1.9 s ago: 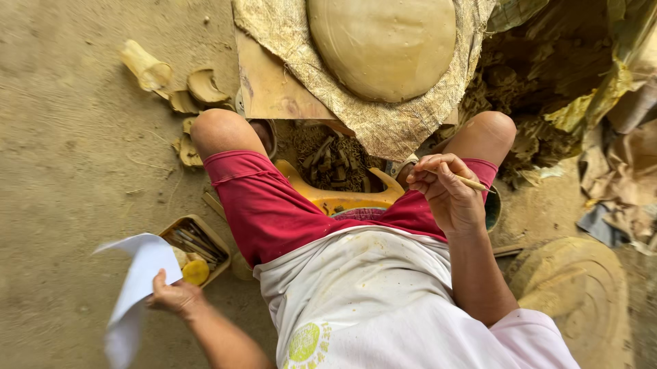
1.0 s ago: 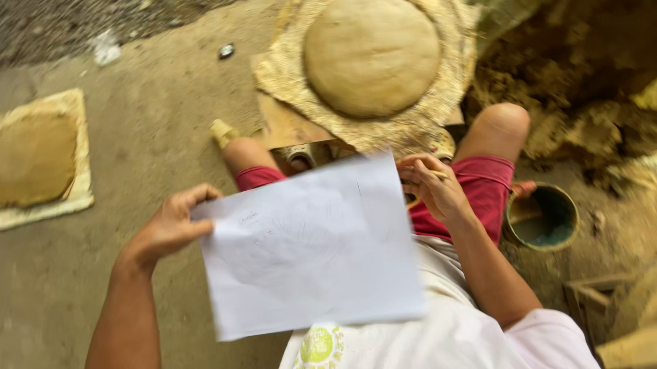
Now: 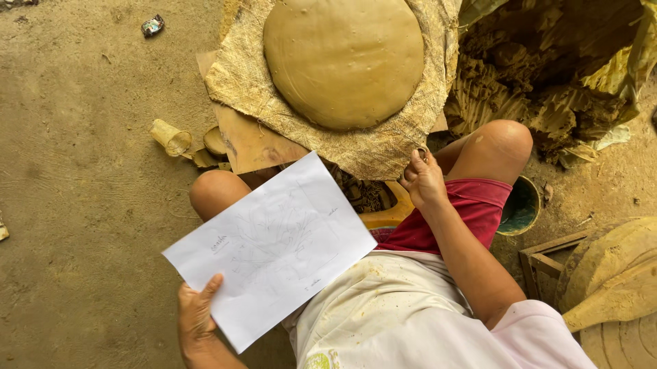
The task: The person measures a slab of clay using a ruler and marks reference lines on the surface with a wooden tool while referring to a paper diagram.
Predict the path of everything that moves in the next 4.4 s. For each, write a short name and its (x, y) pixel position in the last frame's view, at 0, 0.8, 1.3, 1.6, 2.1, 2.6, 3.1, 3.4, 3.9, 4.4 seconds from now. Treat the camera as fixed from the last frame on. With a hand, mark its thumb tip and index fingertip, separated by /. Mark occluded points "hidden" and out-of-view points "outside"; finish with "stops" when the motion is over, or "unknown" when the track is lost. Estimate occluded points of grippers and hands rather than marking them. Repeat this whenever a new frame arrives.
white paper diagram: (271, 249) (108, 160) (149, 25) (190, 22) (335, 44) (375, 90) (273, 198) (264, 228) (156, 303) (212, 343)
thin wooden marking tool: (422, 154) (435, 162) (443, 167) (458, 161) (490, 147) (482, 149) (425, 176) (408, 179) (377, 185) (386, 200)
left hand: (223, 274)/(213, 263) (110, 208)/(105, 192) (142, 109)/(147, 99) (153, 134)/(158, 126) (227, 158)/(219, 139) (243, 173)/(241, 155) (227, 244)/(225, 231) (297, 281)/(291, 257) (214, 326)/(214, 330) (254, 268)/(252, 266)
right hand: (414, 152)/(416, 146) (427, 153)/(422, 158) (461, 147)/(441, 150) (448, 119)/(435, 122) (487, 137)/(470, 145) (497, 136)/(465, 133) (414, 167)/(400, 162) (425, 180)/(417, 170) (375, 184)/(364, 179) (378, 197)/(369, 194)

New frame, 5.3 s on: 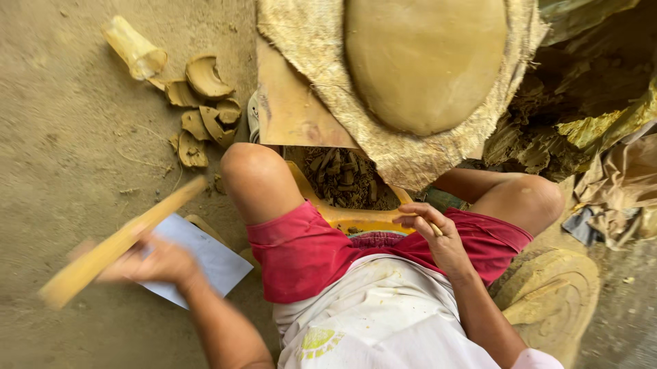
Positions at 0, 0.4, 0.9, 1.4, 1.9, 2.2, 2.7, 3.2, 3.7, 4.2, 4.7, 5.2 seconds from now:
thin wooden marking tool: (434, 229) (530, 302) (557, 318) (525, 339) (529, 307) (517, 328) (488, 306) (468, 157) (449, 126) (444, 119) (440, 115) (436, 112)
wooden ruler: (125, 242) (345, 262) (341, 260) (379, 291) (399, 271) (418, 268) (429, 262) (450, 136) (437, 112) (435, 109) (431, 106) (427, 104)
left hand: (141, 228)/(105, 234) (321, 281)/(264, 254) (309, 272)/(298, 264) (344, 312)/(311, 296) (307, 293)/(294, 287) (326, 285)/(314, 277) (351, 278)/(337, 271) (338, 225)/(338, 218) stops
right hand: (416, 217)/(403, 209) (469, 293)/(526, 267) (518, 316)/(534, 299) (492, 354)/(502, 324) (500, 304)/(507, 294) (480, 319)/(506, 307) (458, 299)/(478, 288) (449, 149)/(453, 141) (433, 126)/(440, 111) (426, 123)/(433, 109) (425, 118)/(432, 104) (422, 112)/(426, 102)

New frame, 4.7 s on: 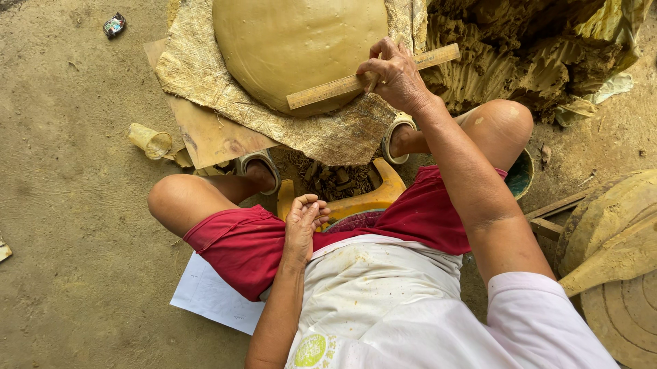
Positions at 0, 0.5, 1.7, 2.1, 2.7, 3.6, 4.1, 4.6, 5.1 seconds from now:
thin wooden marking tool: (373, 81) (372, 80) (369, 87) (369, 91) (372, 96) (366, 76) (374, 78) stops
wooden ruler: (374, 77) (372, 76) (369, 82) (369, 87) (370, 91) stops
left hand: (316, 204)/(315, 198) (317, 205)/(316, 199) (318, 209)/(317, 202) (355, 174)/(342, 150) (370, 141)/(344, 102) stops
right hand: (363, 89)/(359, 75) (360, 85)/(357, 75) (360, 89)/(357, 80) (363, 95)/(358, 83) (367, 100)/(360, 88) (356, 73)/(360, 79) (362, 73)/(364, 80) (358, 78)/(364, 81) (356, 79)/(362, 84)

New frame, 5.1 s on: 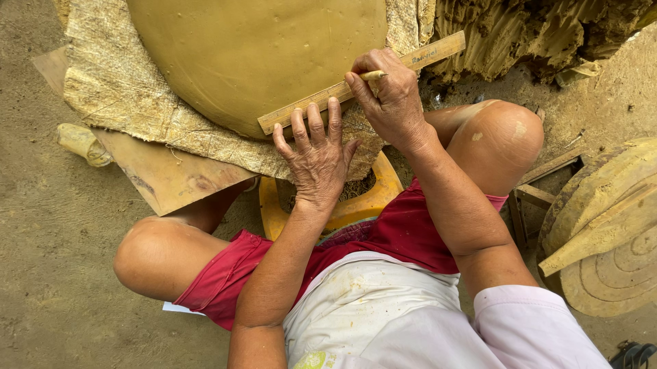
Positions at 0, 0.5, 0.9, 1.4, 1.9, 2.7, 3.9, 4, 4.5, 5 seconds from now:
white paper diagram: (178, 309) (178, 309) (178, 309) (178, 309) (178, 309) (178, 309) (178, 309) (178, 309) (182, 280) (187, 279)
thin wooden marking tool: (369, 76) (361, 81) (273, 125) (255, 118) (259, 119) outside outside outside outside outside
wooden ruler: (361, 83) (361, 82) (371, 81) (367, 78) (371, 78) (421, 22) outside outside outside outside
left hand: (357, 143)/(332, 100) (358, 143)/(331, 100) (342, 126)/(309, 105) (340, 130)/(313, 103) (346, 131)/(317, 103) (400, 65)/(409, 26) outside (427, 19)/outside (219, 273)/(237, 260) (222, 272)/(233, 269)
right hand: (347, 72)/(356, 78) (339, 77)/(347, 85) (255, 139)/(267, 121) (238, 133)/(253, 115) (242, 131)/(258, 115) (564, 6)/outside outside outside outside outside

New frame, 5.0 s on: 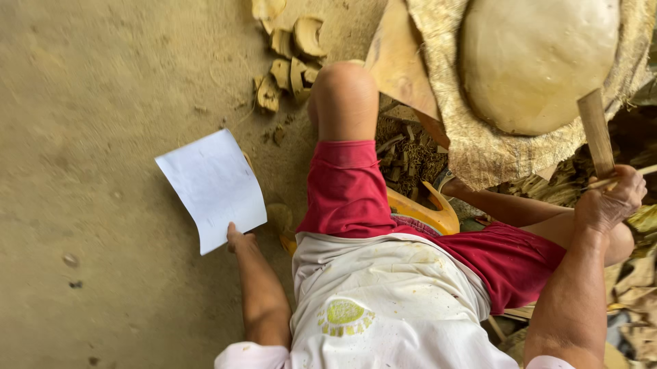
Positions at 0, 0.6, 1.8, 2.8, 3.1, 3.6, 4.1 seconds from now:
white paper diagram: (214, 190) (238, 204) (433, 201) (430, 210) (434, 213) (436, 214) (426, 206)
thin wooden marking tool: (621, 177) (605, 156) (608, 167) (606, 166) (600, 164) (602, 166) (595, 164)
wooden ruler: (597, 138) (566, 123) (573, 128) (567, 129) (561, 127) (558, 131) (553, 128)
left hand: (228, 213)/(230, 220) (179, 217)/(128, 177) (320, 182)/(325, 186) (323, 184)/(329, 189) (326, 188)/(332, 195) (329, 184)/(335, 184) (314, 171)/(323, 166)
right hand: (599, 181)/(611, 172) (585, 167)/(589, 159) (592, 167)/(609, 156) (583, 167)/(606, 157) (581, 163)/(599, 154) (577, 167)/(599, 157) (578, 159)/(583, 159)

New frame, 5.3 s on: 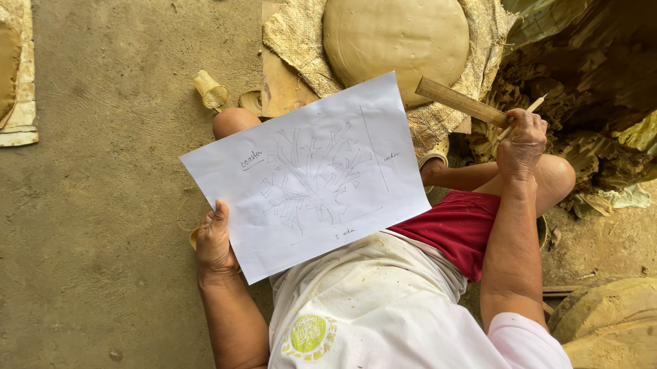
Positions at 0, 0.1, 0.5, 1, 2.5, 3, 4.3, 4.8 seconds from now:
white paper diagram: (310, 176) (310, 175) (311, 175) (311, 177) (206, 237) (221, 249) stops
thin wooden marking tool: (521, 117) (522, 117) (520, 117) (519, 118) (523, 131) (529, 133) (517, 94) (494, 77)
wooden ruler: (467, 104) (466, 103) (466, 105) (465, 106) (464, 124) (469, 121) (458, 127) (433, 105)
round clay slab on sack-covered board: (395, 39) (395, 39) (395, 39) (395, 39) (395, 39) (395, 39) (396, 71) (400, 51)
left hand: (217, 199)/(240, 195) (216, 199)/(238, 195) (217, 200)/(240, 196) (216, 199)/(238, 191) (223, 273)/(219, 279) (190, 250)/(153, 258) (316, 116)/(297, 123) (315, 104)/(293, 111)
right hand: (509, 126)/(508, 117) (508, 127)/(508, 118) (506, 126)/(507, 118) (503, 129)/(507, 119) (508, 141)/(512, 129) (511, 141)/(517, 130) (519, 102)/(512, 99) (487, 82)/(483, 77)

